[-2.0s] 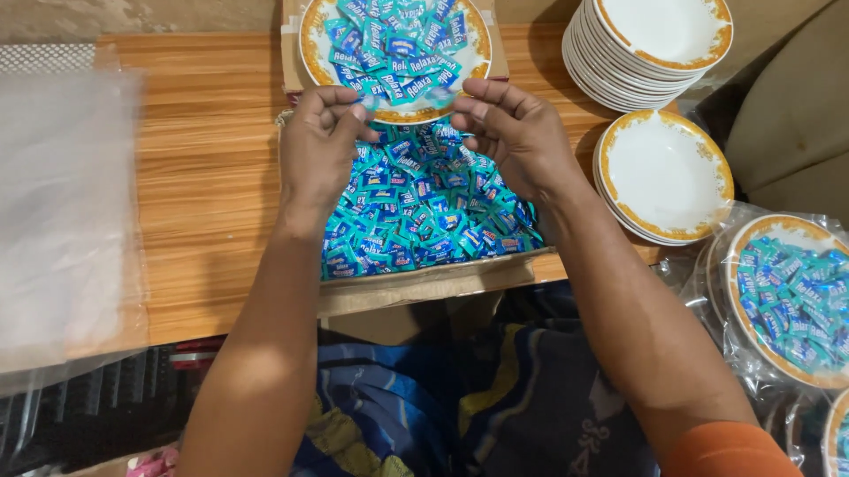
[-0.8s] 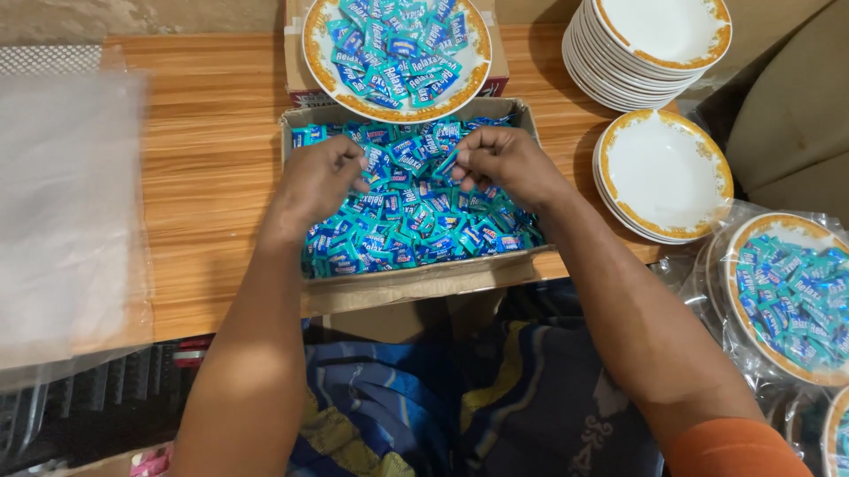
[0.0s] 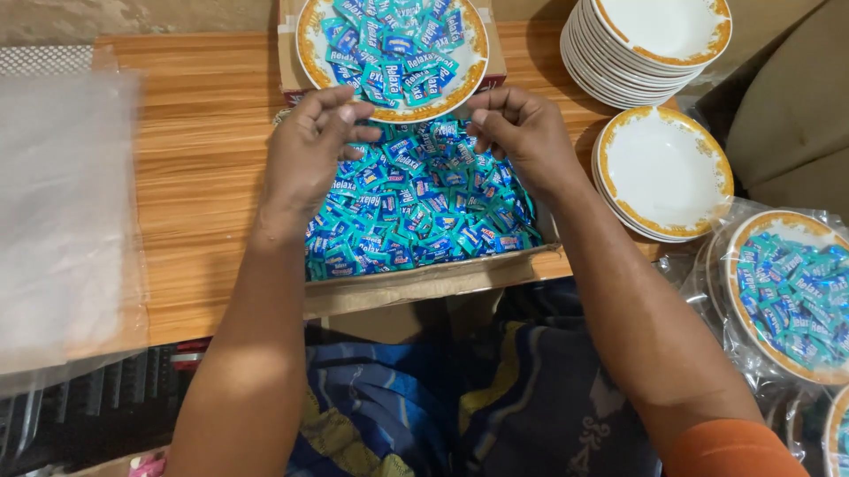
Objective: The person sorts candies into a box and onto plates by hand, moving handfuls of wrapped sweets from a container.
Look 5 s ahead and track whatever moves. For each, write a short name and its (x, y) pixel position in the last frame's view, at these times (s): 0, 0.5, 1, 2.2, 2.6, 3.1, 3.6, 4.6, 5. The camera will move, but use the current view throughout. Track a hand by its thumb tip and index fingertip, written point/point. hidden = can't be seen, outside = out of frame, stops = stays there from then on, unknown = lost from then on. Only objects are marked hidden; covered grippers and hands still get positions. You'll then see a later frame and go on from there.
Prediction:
left hand: (348, 107)/(355, 92) (341, 183)/(352, 188) (354, 167)/(357, 157) (372, 130)/(368, 123) (356, 195)/(361, 195) (350, 194)/(363, 193) (348, 151)/(354, 133) (357, 162)/(361, 161) (368, 220)/(368, 196)
right hand: (476, 113)/(468, 110) (459, 188)/(444, 166) (460, 160)/(455, 160) (468, 141)/(466, 151) (466, 175)/(454, 171) (452, 194)/(445, 185) (465, 147)/(460, 144) (476, 160)/(471, 161) (472, 204)/(454, 185)

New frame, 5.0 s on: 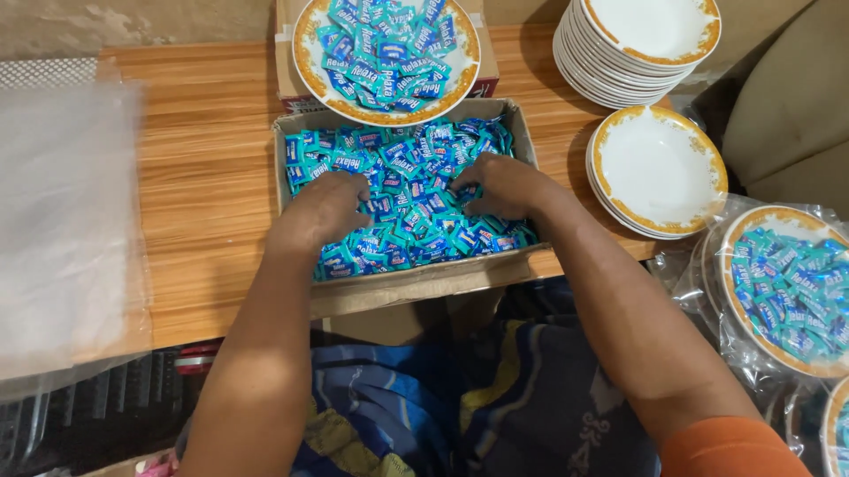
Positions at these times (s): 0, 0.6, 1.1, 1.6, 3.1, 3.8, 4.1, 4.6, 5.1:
teal and blue wrapped candy: hidden (358, 157) (352, 98) hidden hidden hidden hidden hidden hidden
teal and blue wrapped candy: hidden (452, 159) (437, 103) hidden hidden hidden hidden hidden hidden
left hand: (365, 222)/(365, 199) (350, 159)/(354, 145) (347, 109)/(348, 93) (347, 148)/(355, 151) (338, 130)/(332, 131) (350, 121)/(363, 130) (343, 174)/(355, 170) (345, 184)/(352, 184) (349, 137)/(340, 138)
right hand: (467, 205)/(449, 187) (464, 158)/(464, 154) (456, 113)/(452, 97) (470, 143)/(465, 140) (466, 131)/(466, 115) (466, 125)/(461, 130) (485, 185)/(479, 180) (469, 185)/(464, 186) (467, 126)/(472, 109)

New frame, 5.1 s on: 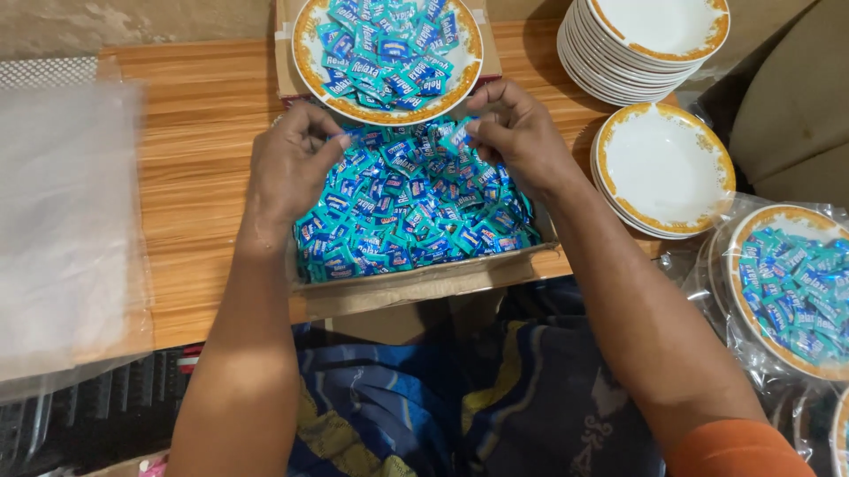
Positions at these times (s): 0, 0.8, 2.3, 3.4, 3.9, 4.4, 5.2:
teal and blue wrapped candy: (460, 135) (429, 89) hidden hidden hidden hidden hidden
teal and blue wrapped candy: hidden hidden hidden hidden (373, 180) (368, 126) hidden
teal and blue wrapped candy: hidden hidden hidden hidden (449, 182) (445, 120) hidden
left hand: (347, 138)/(338, 139) (369, 98)/(365, 97) (377, 97)/(378, 108) (377, 215)/(378, 202) (367, 176)/(374, 171) (346, 117)/(350, 104) (354, 183)/(363, 186)
right hand: (467, 126)/(473, 109) (444, 113)/(437, 89) (402, 112)/(401, 99) (456, 213)/(443, 200) (456, 185)/(453, 179) (456, 118)/(454, 113) (472, 167)/(463, 162)

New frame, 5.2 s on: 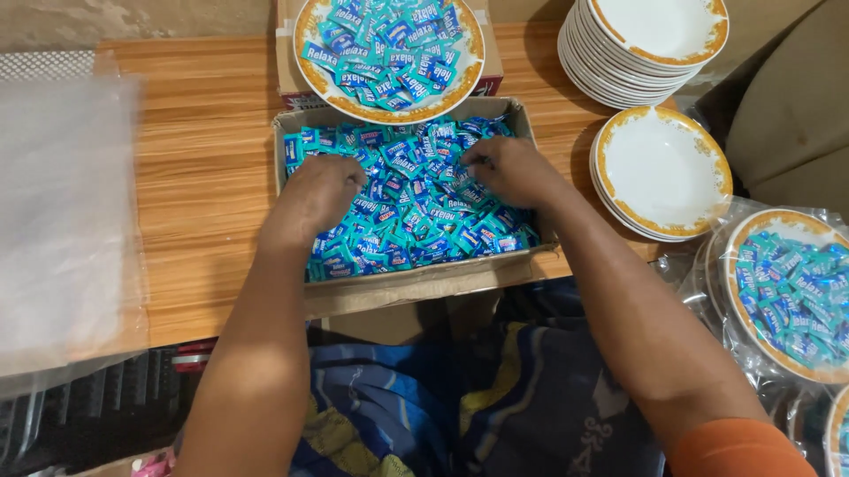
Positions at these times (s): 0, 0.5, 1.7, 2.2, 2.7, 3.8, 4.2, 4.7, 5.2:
teal and blue wrapped candy: hidden hidden hidden hidden (387, 192) (360, 94) (354, 89) stops
teal and blue wrapped candy: hidden hidden hidden hidden (451, 174) (400, 77) stops
left hand: (354, 181)/(363, 185) (356, 211)/(364, 195) (358, 114)/(372, 119) (360, 197)/(362, 190) (393, 194)/(389, 190) (347, 103)/(347, 85) (341, 124)/(346, 128) (379, 223)/(381, 206) (358, 177)/(367, 157)
right hand: (472, 166)/(463, 161) (464, 183)/(462, 169) (471, 104)/(470, 108) (460, 177)/(457, 169) (462, 175)/(457, 173) (476, 95)/(464, 86) (466, 153)/(460, 154) (459, 204)/(456, 192) (466, 163)/(458, 161)

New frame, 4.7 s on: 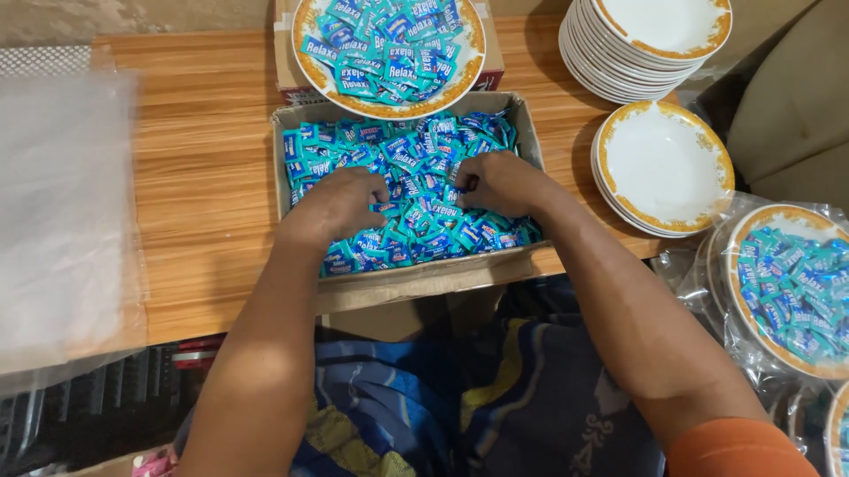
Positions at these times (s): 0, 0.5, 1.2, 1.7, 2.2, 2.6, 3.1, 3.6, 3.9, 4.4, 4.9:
teal and blue wrapped candy: hidden hidden hidden hidden hidden (470, 160) (426, 86) hidden hidden hidden hidden
left hand: (380, 219)/(382, 202) (359, 173)/(368, 152) (365, 112)/(375, 98) (347, 191)/(352, 174) (353, 188)/(358, 181) (355, 163)/(359, 150) (356, 107)/(365, 107) (372, 98)/(357, 85) (366, 93)/(336, 65) (360, 89)/(339, 60) (359, 92)/(338, 62)
right hand: (460, 200)/(458, 188) (467, 159)/(459, 156) (462, 104)/(457, 100) (473, 177)/(463, 175) (469, 204)/(462, 184) (470, 165)/(465, 159) (445, 85)/(436, 73) (390, 141)/(392, 97) (386, 141)/(385, 93) (374, 107)/(379, 73) (391, 93)/(395, 70)

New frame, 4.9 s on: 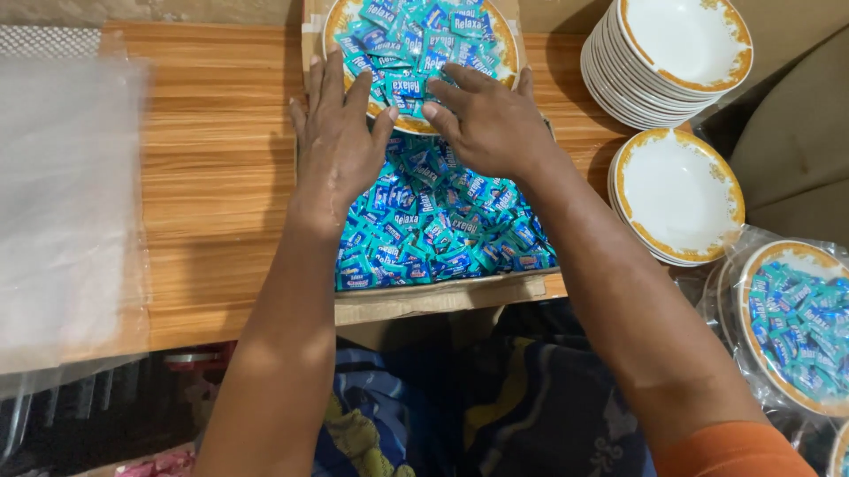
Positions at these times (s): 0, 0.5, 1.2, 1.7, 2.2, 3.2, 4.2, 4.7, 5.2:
teal and blue wrapped candy: hidden hidden (431, 204) (408, 110) hidden hidden hidden hidden hidden
teal and blue wrapped candy: hidden hidden (464, 200) (472, 129) (459, 91) stops
teal and blue wrapped candy: hidden hidden hidden hidden hidden hidden (385, 172) (412, 84) (412, 84)
left hand: (392, 104)/(370, 71) (393, 170)/(388, 184) (422, 203)/(421, 206) (389, 123)/(394, 111) (384, 154)/(391, 154) (391, 205)/(395, 196) (361, 171)/(378, 167) (400, 117)/(403, 96) (380, 187)/(386, 193)
right hand: (427, 109)/(428, 84) (494, 191)/(488, 190) (475, 198)/(471, 197) (499, 138)/(490, 118) (497, 169)/(485, 164) (467, 202)/(459, 196) (522, 143)/(506, 133) (483, 193)/(472, 182) (494, 190)/(482, 183)

